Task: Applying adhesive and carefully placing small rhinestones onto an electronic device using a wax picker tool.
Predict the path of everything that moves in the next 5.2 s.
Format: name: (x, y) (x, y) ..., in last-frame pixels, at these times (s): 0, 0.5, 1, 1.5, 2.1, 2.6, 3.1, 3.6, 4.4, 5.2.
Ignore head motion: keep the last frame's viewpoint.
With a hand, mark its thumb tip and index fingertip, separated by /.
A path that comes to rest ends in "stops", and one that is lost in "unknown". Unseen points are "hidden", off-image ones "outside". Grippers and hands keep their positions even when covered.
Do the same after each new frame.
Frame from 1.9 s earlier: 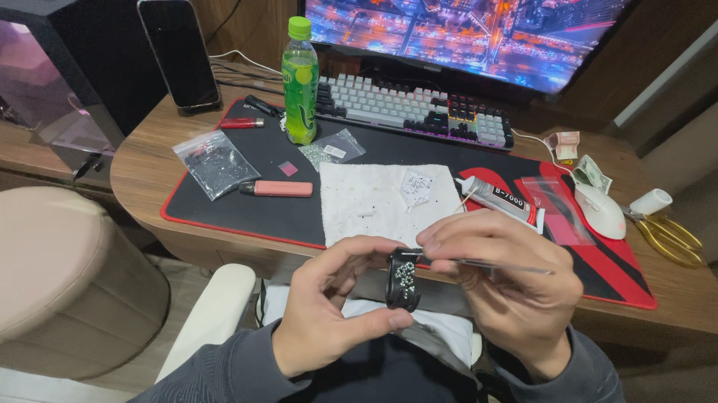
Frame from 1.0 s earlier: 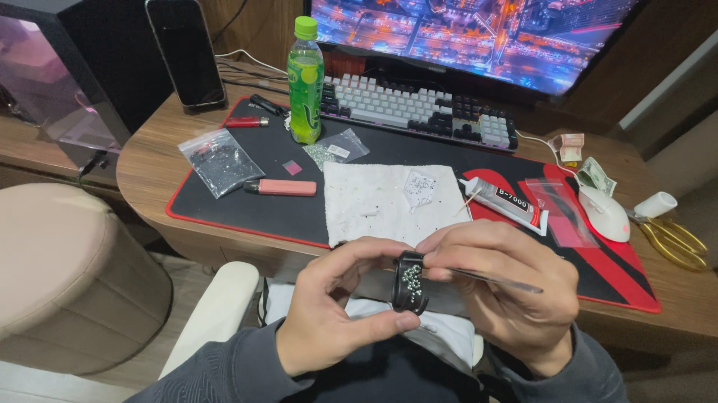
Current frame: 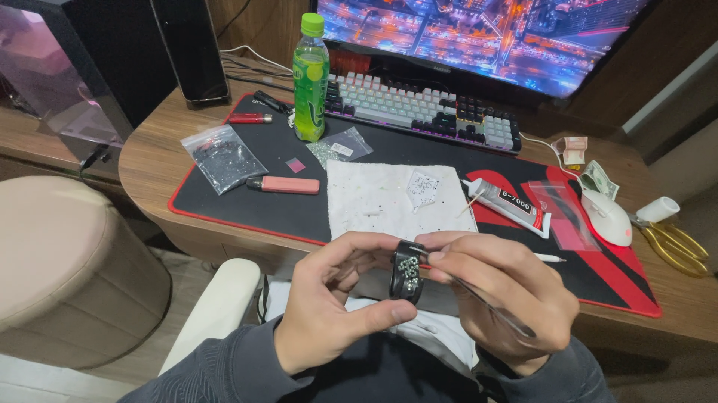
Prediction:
black claw clip with rhinestones: (408, 272) (406, 268) (420, 276) (413, 270) (413, 272) (415, 277) (415, 279) (413, 291) stops
metal tweezers: (477, 293) (491, 244) (475, 259) (481, 249) (499, 211) (521, 235) (497, 245) (506, 292) (510, 287) (502, 296)
left hand: (411, 312)/(398, 246) (416, 309)/(398, 244) (427, 314)/(408, 252) (424, 307)/(404, 250) (422, 310)/(407, 247) (428, 310)/(415, 248) (425, 312)/(414, 248) (417, 325)/(422, 256) (418, 330)/(422, 261) (422, 329)/(422, 262)
right hand: (432, 268)/(438, 264) (453, 227)/(446, 223) (427, 260)/(426, 246) (439, 234)/(437, 240) (450, 213)/(455, 212) (488, 243)/(459, 228) (451, 253)/(452, 245) (477, 276)/(456, 279) (473, 278)/(456, 280) (472, 284)/(451, 281)

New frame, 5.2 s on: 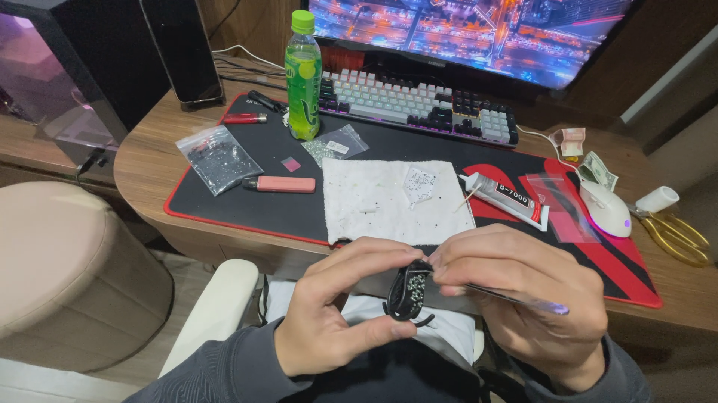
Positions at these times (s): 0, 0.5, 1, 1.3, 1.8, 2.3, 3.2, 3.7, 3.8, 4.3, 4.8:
metal tweezers: (494, 293) (515, 287) (503, 297) (514, 294) (507, 297) (516, 306) (528, 295) (510, 303) (509, 304) (506, 292) (509, 284)
right hand: (462, 282)/(442, 279) (478, 274)/(445, 281) (457, 282)/(439, 282) (452, 293)/(437, 284) (453, 283)/(436, 279) (440, 291)/(438, 280) (481, 286)/(447, 285) (449, 296)/(440, 280) (448, 294)/(436, 281) (460, 284)/(441, 277) (473, 279)/(448, 271)

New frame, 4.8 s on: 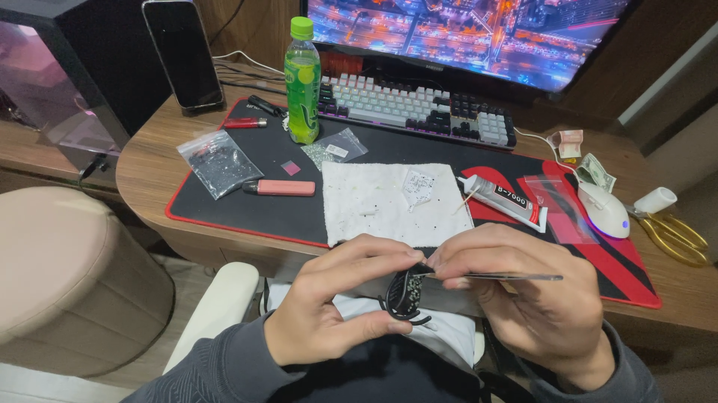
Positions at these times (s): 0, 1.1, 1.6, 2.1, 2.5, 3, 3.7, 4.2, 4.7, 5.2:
black claw clip with rhinestones: (406, 293) (385, 235) (383, 233) (396, 207) (501, 175) (478, 174) (472, 173) (492, 188) (513, 220) (513, 220)
metal tweezers: (491, 276) (496, 187) (467, 173) (501, 199) (501, 234) stops
B-7000 glue tube: (504, 201) (504, 201) (504, 201) (504, 201) (504, 201) (524, 188) (562, 174) outside hidden hidden
left hand: (409, 327)/(415, 260) (392, 266)/(378, 220) (388, 261)/(375, 218) (401, 232)/(396, 177) (501, 199)/(518, 150) (477, 200)/(487, 146) (473, 199)/(479, 148) (490, 222)/(501, 160) (510, 259)/(531, 187) (513, 260)/(519, 191)
right hand: (469, 279)/(445, 271) (447, 200)/(442, 194) (437, 192)/(425, 189) (503, 218)/(502, 213) (487, 239)/(488, 232) (491, 202)/(496, 165) (508, 179)/(531, 131) (679, 121)/outside (700, 237)/(624, 158) (615, 218)/(595, 180)

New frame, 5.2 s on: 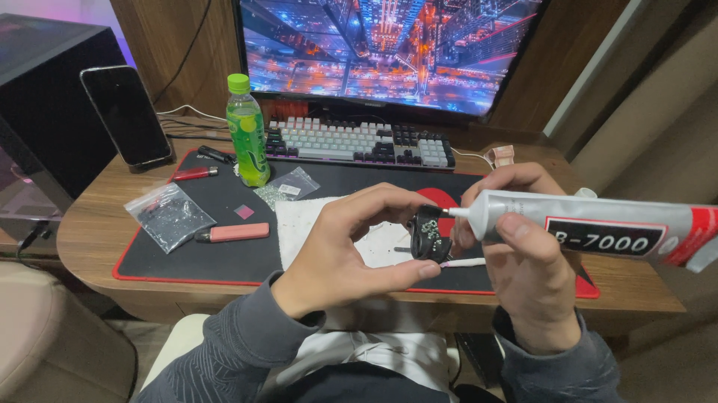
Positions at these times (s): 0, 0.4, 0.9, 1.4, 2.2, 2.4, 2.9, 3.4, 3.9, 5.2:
black claw clip with rhinestones: (430, 235) (380, 270) (346, 305) (344, 309) stops
B-7000 glue tube: (595, 228) (526, 212) (379, 263) (391, 270) (392, 269) (391, 268) (390, 269) (391, 269) (388, 269) (398, 273)
left hand: (435, 271)/(431, 209) (389, 299)/(376, 247) (358, 330)/(342, 279) (354, 333)/(338, 282) stops
right hand: (505, 223)/(491, 192) (466, 251)/(447, 229) (382, 283)/(376, 265) (373, 284)/(372, 270) (373, 283)/(371, 272) (371, 282)/(371, 271) (371, 282)/(369, 274) (370, 283)/(374, 277) (369, 284)/(374, 279) (371, 281)/(372, 271)

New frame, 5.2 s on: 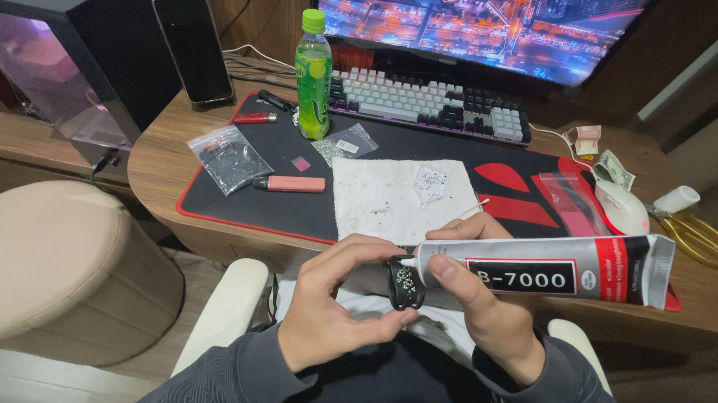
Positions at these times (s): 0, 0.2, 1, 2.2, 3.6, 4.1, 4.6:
black claw clip with rhinestones: (405, 283) (405, 284) (405, 284) (400, 276) (387, 264) (388, 265) (394, 271)
B-7000 glue tube: (541, 269) (540, 268) (543, 267) (707, 160) (518, 182) (529, 190) (529, 190)
left hand: (414, 312)/(402, 255) (415, 314)/(402, 255) (415, 312)/(402, 255) (409, 303)/(393, 251) (396, 290)/(382, 244) (398, 289)/(386, 243) (403, 298)/(389, 248)
right hand: (437, 258)/(436, 246) (438, 259)/(438, 245) (436, 261)/(438, 249) (709, 135)/(623, 161) (483, 196)/(474, 170) (478, 206)/(475, 203) (479, 204)/(479, 213)

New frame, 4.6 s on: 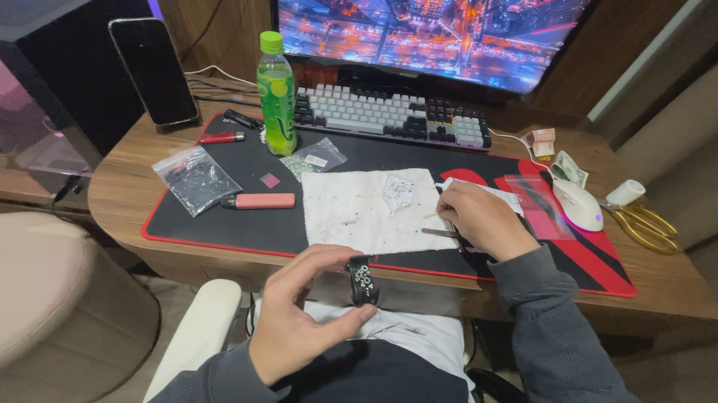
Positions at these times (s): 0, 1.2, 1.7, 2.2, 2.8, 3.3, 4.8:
black claw clip with rhinestones: (362, 281) (368, 300) stops
cotton swab: (432, 214) (357, 281) (350, 280) (347, 280) (345, 282) (344, 280) (350, 283)
left hand: (373, 306)/(357, 258) (380, 335)/(359, 271) stops
right hand: (448, 210)/(448, 219) (396, 281)/(390, 273) (389, 274)/(385, 267) (387, 277)/(383, 270) (386, 285)/(382, 272) (386, 285)/(382, 270) (390, 289)/(382, 276)

